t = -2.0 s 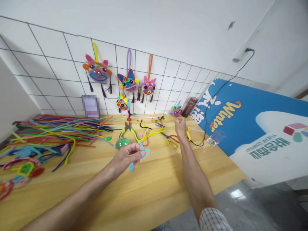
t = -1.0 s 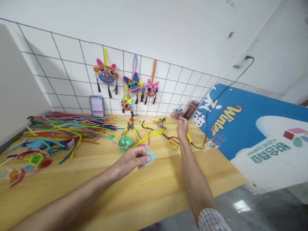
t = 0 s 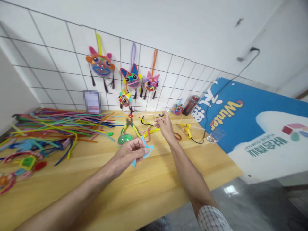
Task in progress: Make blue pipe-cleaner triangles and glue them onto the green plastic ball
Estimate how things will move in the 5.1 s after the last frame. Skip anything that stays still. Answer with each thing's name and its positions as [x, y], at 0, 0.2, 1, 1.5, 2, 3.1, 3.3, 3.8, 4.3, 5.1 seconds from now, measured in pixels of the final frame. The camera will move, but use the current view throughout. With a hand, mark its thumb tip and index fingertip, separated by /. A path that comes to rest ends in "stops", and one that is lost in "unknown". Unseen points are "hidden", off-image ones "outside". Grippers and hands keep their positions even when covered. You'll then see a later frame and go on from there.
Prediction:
light blue pipe-cleaner triangle: [148, 150] [152, 154] [138, 135] [132, 132] [135, 132] [137, 133] [136, 133] [138, 131] [136, 134] [134, 132]
left hand: [151, 150]/[144, 152] [154, 153]/[146, 156] [139, 135]/[134, 138] [134, 129]/[129, 133] [135, 130]/[130, 134] [136, 131]/[134, 134] [136, 132]/[134, 134] [140, 135]/[139, 133] [141, 138]/[137, 138] [135, 131]/[135, 133]
right hand: [159, 120]/[161, 111] [175, 117]/[180, 112] [151, 124]/[149, 121] [151, 124]/[151, 117] [151, 125]/[149, 122] [136, 134]/[140, 131] [137, 134]/[140, 129] [138, 134]/[140, 127] [139, 134]/[137, 129] [140, 135]/[132, 132]

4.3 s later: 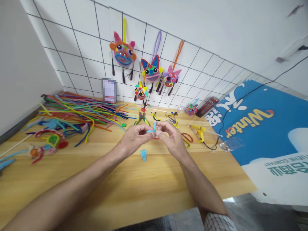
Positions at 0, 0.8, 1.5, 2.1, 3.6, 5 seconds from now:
left hand: [158, 136]/[154, 136] [154, 129]/[153, 130] [153, 125]/[152, 131] [156, 129]/[151, 134] [155, 133]/[151, 135] [151, 127]/[150, 129]
right hand: [156, 131]/[154, 126] [157, 133]/[151, 128] [155, 131]/[156, 134] [156, 132]/[157, 136] [156, 132]/[153, 127] [151, 132]/[153, 133]

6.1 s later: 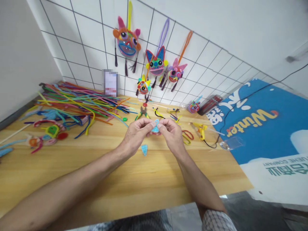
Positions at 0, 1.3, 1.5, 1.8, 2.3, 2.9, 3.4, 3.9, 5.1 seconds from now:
light blue pipe-cleaner triangle: [156, 127] [157, 124] [157, 123] [156, 124] [157, 122] [156, 126] [158, 133] [162, 159] [147, 156]
left hand: [159, 124]/[155, 126] [155, 121]/[155, 127] [156, 123]/[155, 128] [155, 125]/[154, 130] [157, 125]/[155, 127] [156, 125]/[155, 130] [160, 128]/[156, 135] [162, 165]/[157, 166] [148, 151]/[147, 156]
right hand: [157, 124]/[158, 125] [159, 124]/[159, 129] [160, 124]/[160, 128] [158, 125]/[158, 129] [160, 123]/[159, 128] [158, 123]/[158, 127] [162, 131]/[161, 133] [164, 158]/[163, 158] [148, 153]/[149, 158]

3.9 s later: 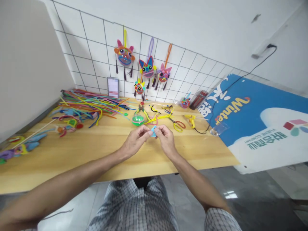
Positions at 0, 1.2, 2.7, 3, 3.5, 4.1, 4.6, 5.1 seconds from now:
light blue pipe-cleaner triangle: [154, 132] [145, 139] [149, 134] [149, 133] [153, 131] [149, 129] stops
light blue pipe cleaner: hidden hidden outside outside outside outside outside [35, 144]
left hand: [153, 132]/[151, 136] [145, 132]/[144, 136] [145, 131]/[144, 137] [145, 131]/[144, 136] [146, 135]/[139, 141] [146, 136]/[138, 142] [111, 128]/[105, 137] [5, 161]/outside
right hand: [154, 128]/[155, 131] [145, 135]/[146, 139] [147, 133]/[148, 138] [146, 133]/[148, 137] [152, 130]/[153, 131] [153, 129]/[154, 127] [151, 133]/[151, 132] [149, 135]/[149, 134]

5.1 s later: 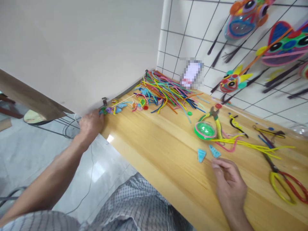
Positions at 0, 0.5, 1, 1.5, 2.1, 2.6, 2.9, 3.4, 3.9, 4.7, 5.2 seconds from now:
light blue pipe cleaner: [118, 112] [139, 112] [222, 156] [215, 159] [216, 161] [211, 163] [215, 162] [226, 163] [229, 178] [220, 182] [227, 176]
left hand: [106, 115]/[103, 116] [137, 111]/[134, 116] [227, 160]/[217, 159] [211, 155]/[206, 153] [215, 161]/[206, 161] [209, 156]/[211, 158] [211, 159]/[214, 161] [208, 157]/[204, 162] [205, 171]/[199, 174] [213, 173]/[202, 179] [213, 170]/[201, 174]
right hand: [214, 165]/[213, 162] [213, 164]/[210, 162] [222, 160]/[219, 156] [216, 162]/[216, 161] [216, 166]/[217, 164] [221, 168]/[217, 159] [213, 162]/[215, 165] [245, 174]/[245, 175] [260, 190]/[255, 192] [224, 192]/[229, 207] [251, 180]/[240, 181]

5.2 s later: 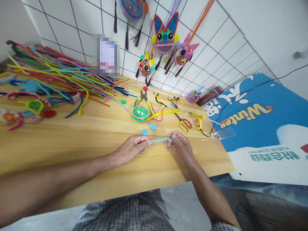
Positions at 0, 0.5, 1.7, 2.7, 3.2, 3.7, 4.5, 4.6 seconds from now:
light blue pipe cleaner: [161, 140] [151, 157] [157, 146] [158, 142] [156, 143] [156, 139] [154, 147] [153, 160]
left hand: [152, 142]/[147, 150] [158, 151]/[156, 155] [153, 148]/[149, 157] [151, 148]/[149, 156] [150, 148]/[148, 156] [152, 147]/[146, 157] [152, 143]/[151, 145] [151, 140]/[151, 139]
right hand: [171, 134]/[168, 138] [164, 130]/[161, 131] [162, 144]/[159, 146] [165, 139]/[159, 135] [162, 141]/[162, 145] [160, 129]/[158, 133] [156, 135]/[154, 133] [153, 137]/[154, 127]

